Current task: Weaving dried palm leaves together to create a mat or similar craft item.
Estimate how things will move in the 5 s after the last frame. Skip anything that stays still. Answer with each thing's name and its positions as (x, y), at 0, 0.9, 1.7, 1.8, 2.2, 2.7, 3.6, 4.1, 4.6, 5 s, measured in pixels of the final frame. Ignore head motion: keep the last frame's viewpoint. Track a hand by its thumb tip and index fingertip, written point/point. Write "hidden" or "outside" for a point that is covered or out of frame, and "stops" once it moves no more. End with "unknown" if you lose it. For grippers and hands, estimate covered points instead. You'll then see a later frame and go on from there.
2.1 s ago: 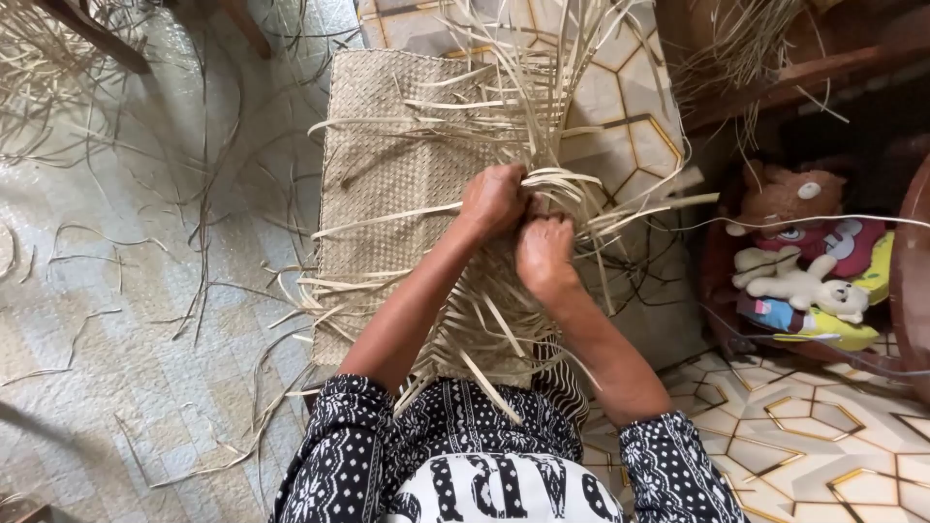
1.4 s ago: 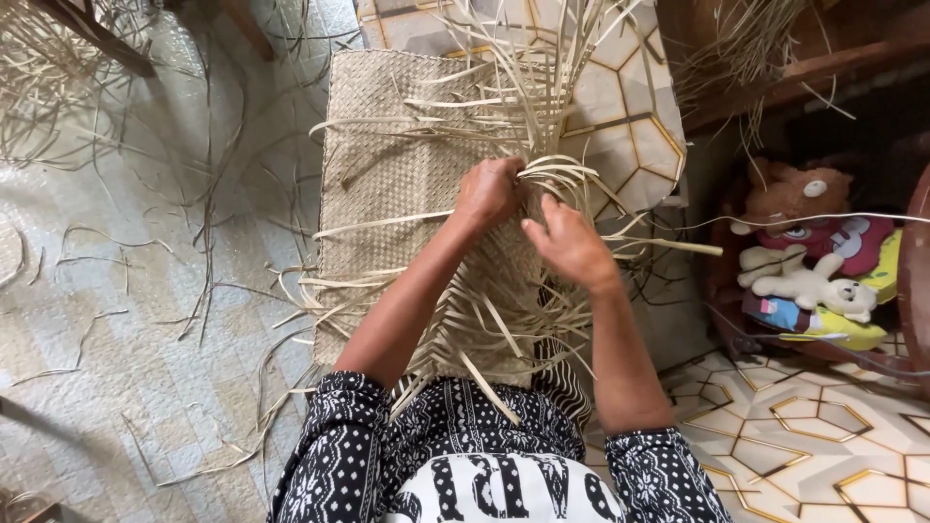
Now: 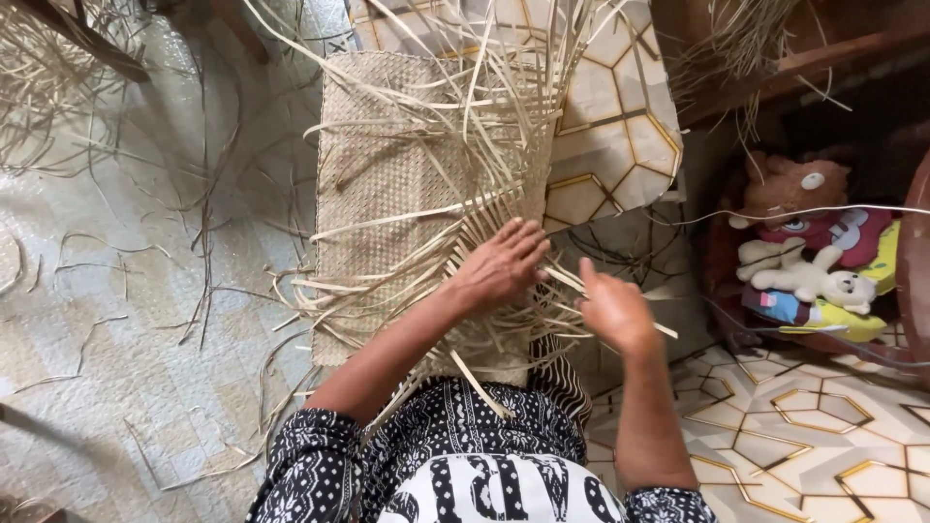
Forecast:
long dried palm strip: hidden hidden hidden (395, 181) (536, 120) (726, 286) (438, 218) (294, 283) (264, 275) hidden
left hand: (547, 280)/(548, 245) (581, 427)/(614, 436) (516, 197)/(526, 192) (514, 196)/(525, 192) (511, 176)/(522, 197) (527, 187)/(522, 211) (391, 248)/(393, 252) (67, 396)/(76, 401) (50, 315)/(28, 302) (419, 215)/(414, 199)
right hand: (575, 312)/(582, 267) (541, 180)/(524, 175) (517, 184)/(527, 183) (513, 186)/(529, 184) (613, 189)/(597, 207) outside (507, 188)/(505, 183) (503, 185)/(501, 180) (535, 165)/(534, 159) (575, 301)/(569, 290)

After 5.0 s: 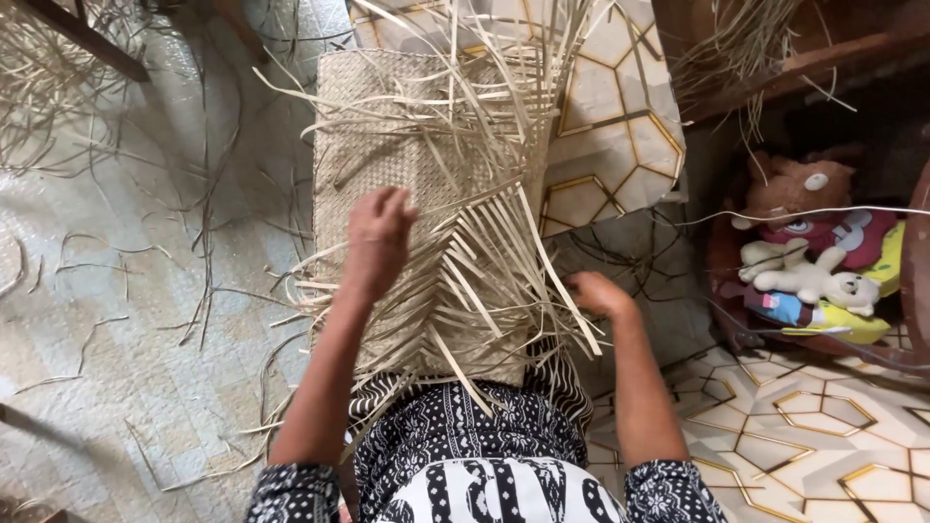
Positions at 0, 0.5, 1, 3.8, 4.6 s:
long dried palm strip: hidden hidden (651, 246) hidden (487, 207)
left hand: (416, 214)/(411, 197) (586, 338)/(564, 324) (568, 340)/(549, 331) unknown
right hand: (574, 301)/(568, 290) (562, 294)/(556, 290) (596, 273)/(630, 255) (540, 235)/(522, 218) (494, 198)/(490, 200)

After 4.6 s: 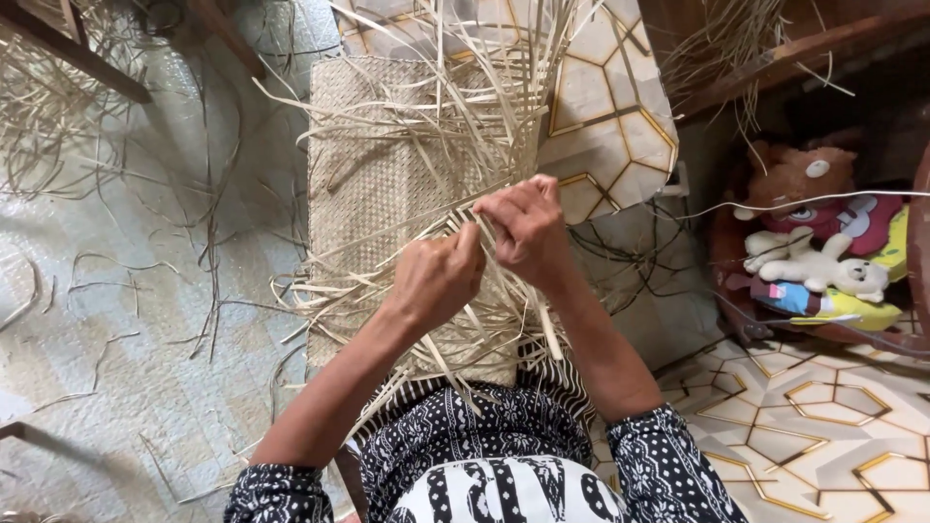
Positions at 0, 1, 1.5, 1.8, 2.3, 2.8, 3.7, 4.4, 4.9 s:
long dried palm strip: (477, 215) (488, 162) (561, 177) (611, 234) (589, 130) (542, 103) (534, 130) hidden hidden
left hand: (474, 255)/(473, 253) (421, 170)/(428, 175) unknown
right hand: (483, 206)/(479, 208) (531, 178)/(531, 177) (604, 227)/(602, 228) (614, 289)/(613, 286) (553, 192)/(554, 190) (505, 152)/(507, 150) (517, 192)/(520, 179) (516, 203)/(521, 204) (529, 234)/(534, 236)

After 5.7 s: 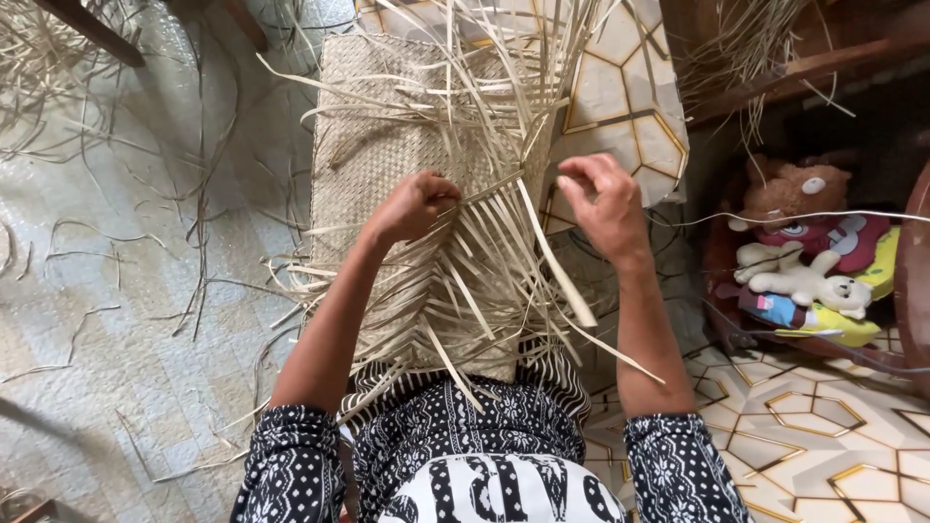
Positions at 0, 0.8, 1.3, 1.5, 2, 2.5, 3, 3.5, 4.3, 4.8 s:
right hand: (560, 182)/(562, 169) (469, 227)/(471, 227) (481, 200)/(482, 195) (477, 200)/(485, 194) (482, 221)/(480, 220) (464, 188)/(467, 174) (477, 204)/(488, 202) (471, 197)/(468, 192) (463, 188)/(479, 193) (496, 194)/(504, 216)

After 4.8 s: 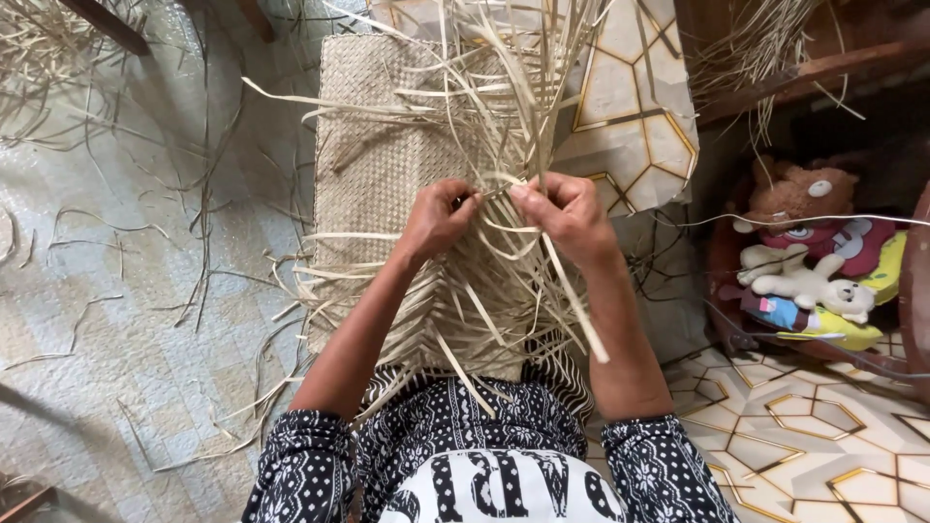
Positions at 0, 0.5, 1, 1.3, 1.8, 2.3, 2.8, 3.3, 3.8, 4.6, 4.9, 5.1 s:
left hand: (479, 206)/(478, 209) (488, 204)/(492, 207) (484, 207)/(490, 202) (486, 196)/(487, 200) (496, 201)/(498, 204) (497, 213)/(493, 225) (490, 210)/(490, 218) (499, 210)/(497, 217) (503, 204)/(498, 207) (501, 205)/(503, 213) (508, 201)/(506, 210) (506, 209)/(502, 216)
right hand: (510, 194)/(517, 216) (491, 200)/(493, 212) (486, 193)/(493, 181) (490, 207)/(497, 196) (486, 185)/(511, 205) (505, 226)/(507, 224) (504, 191)/(509, 174) (497, 219)/(503, 213) (506, 196)/(510, 200) (497, 208)/(507, 210) (522, 206)/(532, 207) (513, 216)/(538, 241)

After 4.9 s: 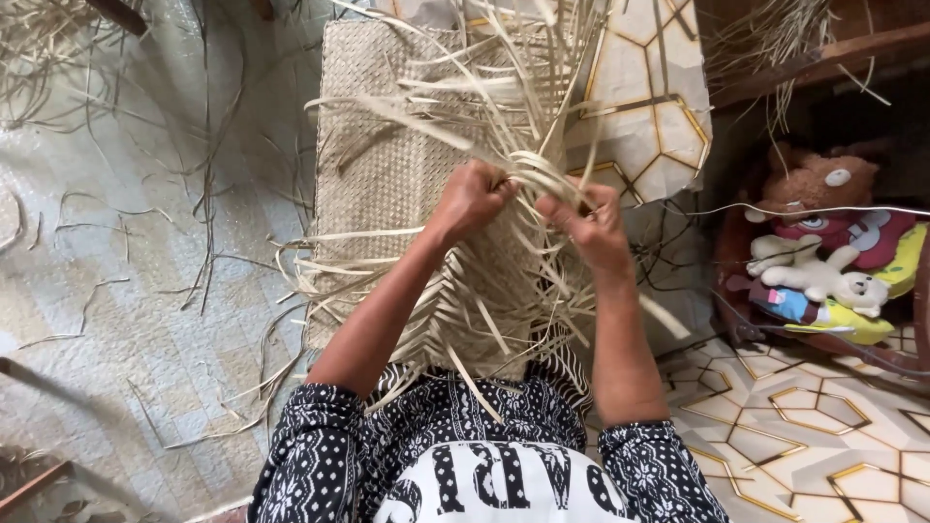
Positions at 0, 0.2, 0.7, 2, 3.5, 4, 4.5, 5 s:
left hand: (511, 197)/(508, 206) (509, 205)/(504, 211) (513, 199)/(503, 209) (517, 189)/(509, 196) (516, 192)/(514, 188) (518, 185)/(518, 188) (526, 189)/(519, 190) (523, 177)/(522, 177)
right hand: (524, 206)/(534, 206) (515, 214)/(540, 239) (506, 165)/(515, 158) (511, 178)/(532, 197) (513, 165)/(520, 178) (529, 175)/(534, 180) (533, 187)/(544, 190) (506, 219)/(541, 175)

